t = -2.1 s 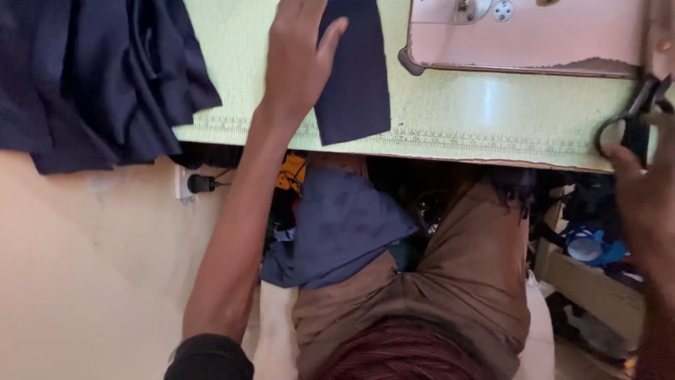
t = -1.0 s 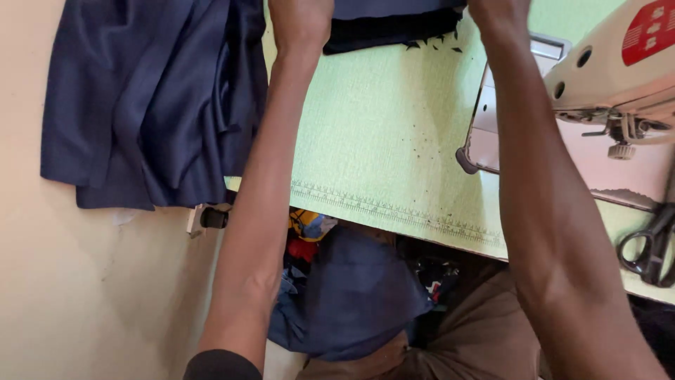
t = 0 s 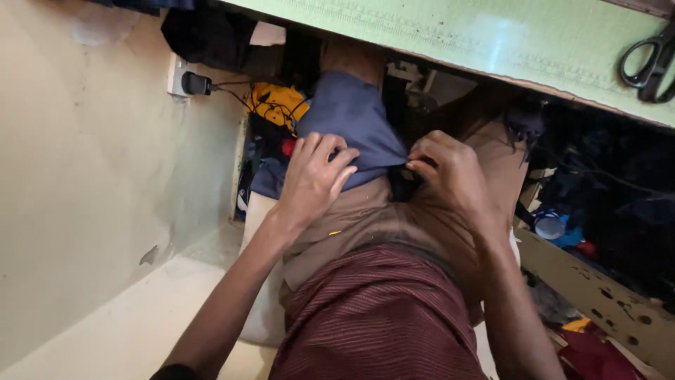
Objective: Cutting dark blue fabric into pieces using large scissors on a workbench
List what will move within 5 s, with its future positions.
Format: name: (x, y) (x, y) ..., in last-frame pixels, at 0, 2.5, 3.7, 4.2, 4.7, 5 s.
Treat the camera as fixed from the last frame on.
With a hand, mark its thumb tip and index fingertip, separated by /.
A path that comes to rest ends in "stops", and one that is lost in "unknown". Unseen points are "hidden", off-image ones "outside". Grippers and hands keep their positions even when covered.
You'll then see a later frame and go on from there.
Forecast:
dark blue fabric strip: (359, 142) (424, 17) outside outside outside outside
left hand: (357, 166)/(356, 154) (413, 79)/outside unknown
right hand: (405, 163)/(410, 159) (431, 163)/(445, 122) (423, 15)/(437, 7) (420, 26)/(436, 5) (409, 28)/outside (434, 73)/(445, 12)

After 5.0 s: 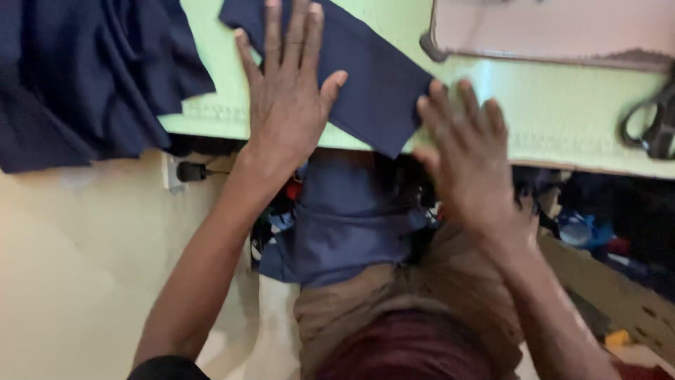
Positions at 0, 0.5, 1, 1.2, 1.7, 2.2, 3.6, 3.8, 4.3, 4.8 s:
large black-handled scissors: (657, 116) (657, 116) (657, 116) (654, 116) (649, 115) (646, 115) (413, 220) (415, 221) (404, 184) (396, 169)
dark blue fabric strip: (348, 74) (352, 85) (336, 101) (351, 104) (352, 98) (430, 107) (424, 109) (426, 108) (420, 102) (433, 101)
left hand: (350, 73)/(319, 11) (289, 95)/(276, 68) (246, 121)/(275, 107) (235, 111)/(269, 90) (237, 120)/(269, 100) (378, 156)/(383, 145) (383, 143)/(383, 153) (383, 145)/(383, 154) (383, 153)/(384, 151) (381, 182)/(377, 178)
right hand: (417, 154)/(417, 106) (467, 115)/(435, 109) (454, 117)/(429, 119) (457, 113)/(432, 116) (470, 119)/(432, 118) (645, 127)/(632, 126) (409, 280)/(414, 286) (412, 280)/(418, 294) (399, 240)/(413, 274) (399, 227)/(418, 263)

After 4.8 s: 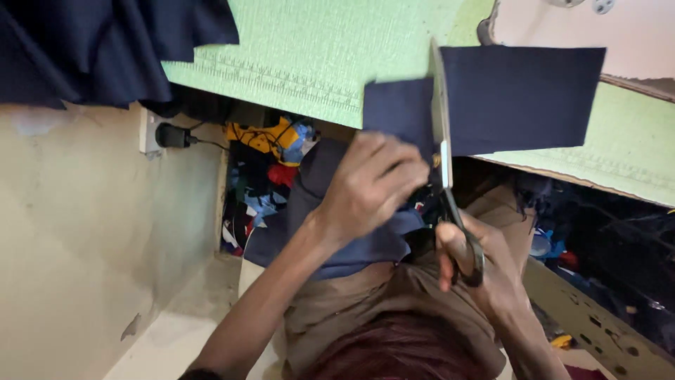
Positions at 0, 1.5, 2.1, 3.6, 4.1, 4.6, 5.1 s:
large black-handled scissors: (444, 167) (446, 196) (448, 208) (433, 160) (433, 148) (497, 180) (489, 140)
dark blue fabric strip: (506, 100) (404, 56) (402, 62) (405, 72) (410, 76) (424, 83) (451, 82)
left hand: (428, 179)/(423, 174) (433, 96)/(409, 29) (429, 92)/(411, 31) (419, 79)/(408, 11) (420, 86)/(408, 17) (420, 36)/(423, 22) (443, 37)/(440, 10)
right hand: (437, 228)/(447, 267) (418, 272)/(460, 246) (428, 279)/(454, 288) (400, 232)/(438, 236) (401, 214)/(434, 221) (459, 226)/(433, 250) (469, 222)/(522, 207)

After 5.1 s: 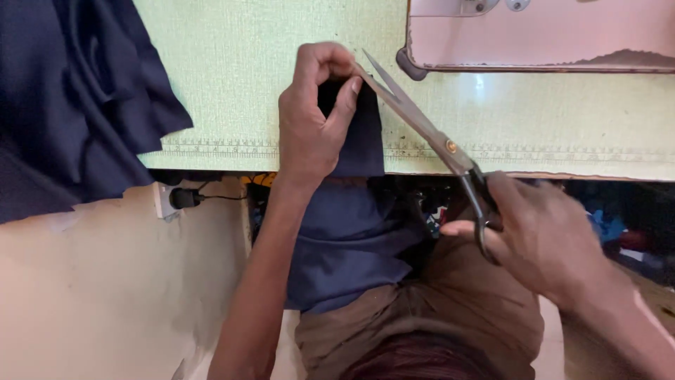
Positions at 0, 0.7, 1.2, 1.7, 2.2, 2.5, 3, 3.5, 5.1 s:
large black-handled scissors: (451, 151) (489, 158) (649, 122) (667, 90) stops
dark blue fabric strip: (356, 127) (351, 127) (306, 84) (332, 104) outside outside hidden hidden hidden
dark blue fabric strip: hidden hidden hidden hidden hidden hidden (356, 267) (353, 285) (375, 162)
left hand: (357, 80)/(348, 58) (350, 62)/(323, 20) (307, 129)/(305, 115) (318, 120)/(311, 92) outside (199, 49)/(178, 22) (332, 271)/(331, 263) (325, 292)/(321, 287) (327, 58)/(306, 26)
right hand: (450, 236)/(504, 211) (481, 222)/(509, 235) (582, 146)/(605, 129) (371, 76)/(344, 60) unknown

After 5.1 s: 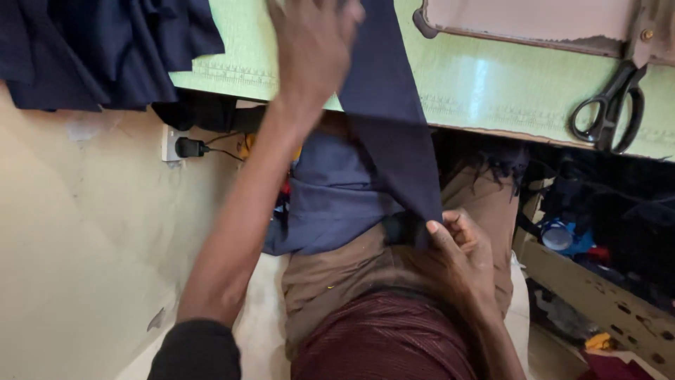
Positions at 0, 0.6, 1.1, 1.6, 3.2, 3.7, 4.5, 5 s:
large black-handled scissors: (636, 55) (636, 55) (636, 55) (636, 55) (636, 55) (636, 55) (621, 93) (613, 112)
dark blue fabric strip: (385, 106) (379, 111) (372, 61) (362, 11) (362, 55) (368, 68) (365, 58) (418, 61)
left hand: (356, 5)/outside (424, 292)/(412, 194) (370, 113)/(398, 91) outside (305, 62)/(305, 45) unknown
right hand: (432, 222)/(430, 223) (424, 232)/(421, 208) (415, 141)/(387, 118) (399, 85)/(411, 78) (466, 82)/(439, 73) (459, 79)/(434, 83) (462, 81)/(430, 81) (604, 112)/(609, 123)

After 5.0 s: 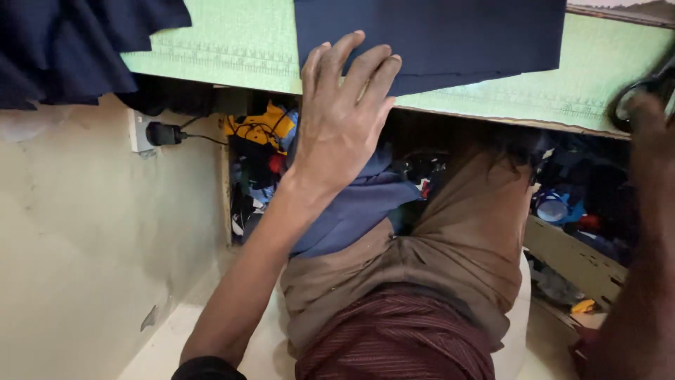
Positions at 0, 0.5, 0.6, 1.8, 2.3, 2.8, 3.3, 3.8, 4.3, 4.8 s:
large black-handled scissors: (649, 93) (526, 192) (480, 209) (410, 135) (399, 111) (484, 167) (453, 200) (434, 159) (431, 163) (426, 117)
dark blue fabric strip: (438, 40) (437, 49) (434, 49) (423, 41) (422, 37) (480, 53) (358, 5) (354, 30) (349, 32) (333, 10)
left hand: (388, 94)/(395, 62) (393, 89)/(393, 96) (394, 90)/(394, 97) (395, 96)/(389, 93) (382, 98)/(386, 97) (469, 61)/outside (391, 18)/outside (401, 69)/outside (400, 70)/outside outside
right hand: (638, 93)/(641, 105) (517, 252)/(493, 269) (498, 279)/(462, 287) (408, 215)/(418, 222) (406, 182)/(419, 212) (479, 234)/(461, 251) (477, 249)/(449, 287) (415, 244)/(453, 216) (419, 244)/(453, 242) (415, 209)/(449, 205)

